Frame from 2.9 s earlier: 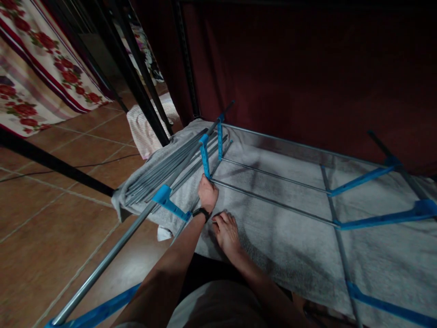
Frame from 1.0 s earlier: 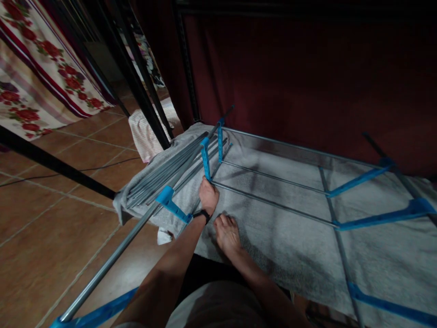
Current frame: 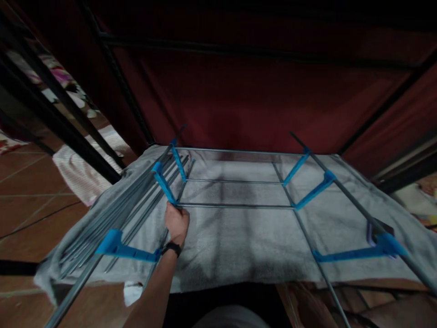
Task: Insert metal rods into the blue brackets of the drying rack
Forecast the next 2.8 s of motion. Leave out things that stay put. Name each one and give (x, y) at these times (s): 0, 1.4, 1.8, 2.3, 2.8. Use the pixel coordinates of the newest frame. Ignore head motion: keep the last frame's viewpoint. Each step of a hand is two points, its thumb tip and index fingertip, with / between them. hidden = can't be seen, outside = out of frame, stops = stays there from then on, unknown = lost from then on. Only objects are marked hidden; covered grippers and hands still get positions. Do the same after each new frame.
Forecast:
right hand: (294, 300)/(287, 297) (294, 207)/(297, 206) (294, 207)/(295, 205) (296, 208)/(296, 206) (274, 227)/(281, 214)

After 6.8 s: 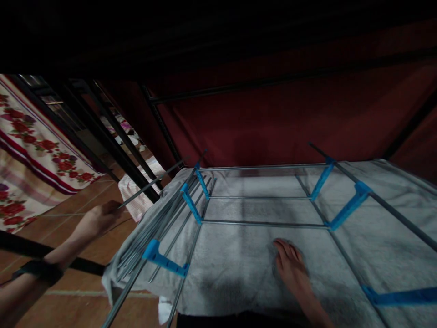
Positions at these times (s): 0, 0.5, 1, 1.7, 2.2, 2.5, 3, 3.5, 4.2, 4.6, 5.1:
thin silver metal rod: hidden (179, 186) (227, 190) (230, 194) (223, 199) (227, 211) (249, 224) (252, 225) (253, 229) (253, 234) (251, 239)
right hand: (281, 257)/(274, 244) (282, 256)/(274, 244) (282, 255)/(273, 242) (283, 256)/(273, 241) (284, 256)/(274, 242) (284, 256)/(274, 241) (283, 255)/(274, 241) (282, 255)/(274, 242) (301, 233)/(301, 230) (312, 224)/(314, 224) (321, 225)/(319, 225)

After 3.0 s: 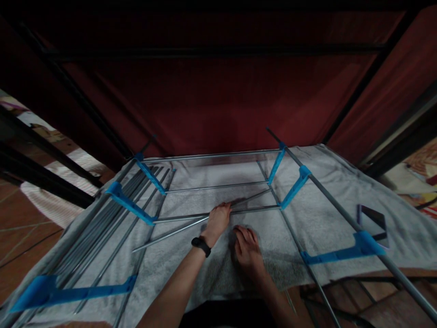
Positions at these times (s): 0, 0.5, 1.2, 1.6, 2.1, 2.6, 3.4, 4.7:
thin silver metal rod: (208, 219) (211, 219) (212, 223) (212, 228) (210, 233) stops
left hand: (230, 209)/(232, 207) (231, 213)/(232, 210) (232, 224)/(238, 221) (230, 225)/(237, 219) (230, 229)/(237, 223) (236, 230)/(238, 226) (235, 232)/(237, 230) (232, 233)/(238, 228)
right hand: (240, 243)/(233, 231) (239, 243)/(233, 232) (256, 219)/(257, 216) (266, 209)/(267, 209) (273, 209)/(272, 209) (276, 213)/(274, 211) (278, 219)/(276, 212) (277, 220)/(275, 213)

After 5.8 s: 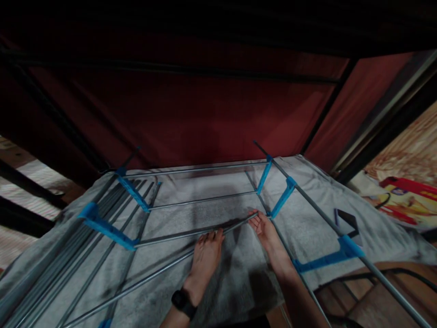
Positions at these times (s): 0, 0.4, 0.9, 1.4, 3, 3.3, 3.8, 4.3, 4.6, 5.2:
thin silver metal rod: (182, 259) (190, 252) (198, 239) (196, 241) (210, 220) (211, 220) (213, 217) (211, 216) (208, 212) (198, 210)
left hand: (220, 239)/(222, 232) (225, 229)/(226, 226) (206, 237)/(209, 228) (185, 251)/(186, 248) (188, 235)/(196, 228) (188, 234)/(196, 229) (186, 233)/(194, 224) (182, 230)/(191, 221) (182, 223)/(189, 216) (186, 216)/(190, 210)
right hand: (257, 214)/(257, 212) (254, 209)/(255, 206) (258, 199)/(260, 199) unknown

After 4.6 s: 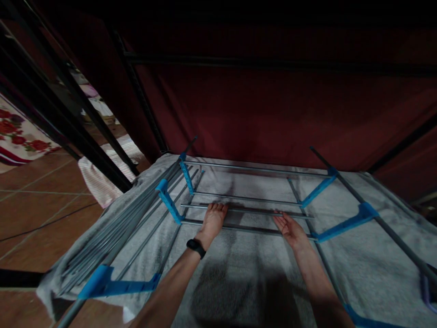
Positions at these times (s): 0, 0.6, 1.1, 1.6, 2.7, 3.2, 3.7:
thin silver metal rod: (246, 210) (237, 205) (235, 203) (236, 197) (238, 194) (236, 191) (236, 188)
left hand: (221, 213)/(227, 209) (225, 208)/(229, 203) (227, 205)/(228, 202) (230, 200)/(231, 197) (236, 196)/(236, 192) (244, 194)/(242, 190) (242, 190)/(244, 187)
right hand: (281, 216)/(283, 214) (278, 207)/(281, 208) (276, 202)/(278, 200) (278, 197)/(279, 195) (308, 203)/(315, 193) (309, 201)/(311, 192) (309, 202)/(311, 191)

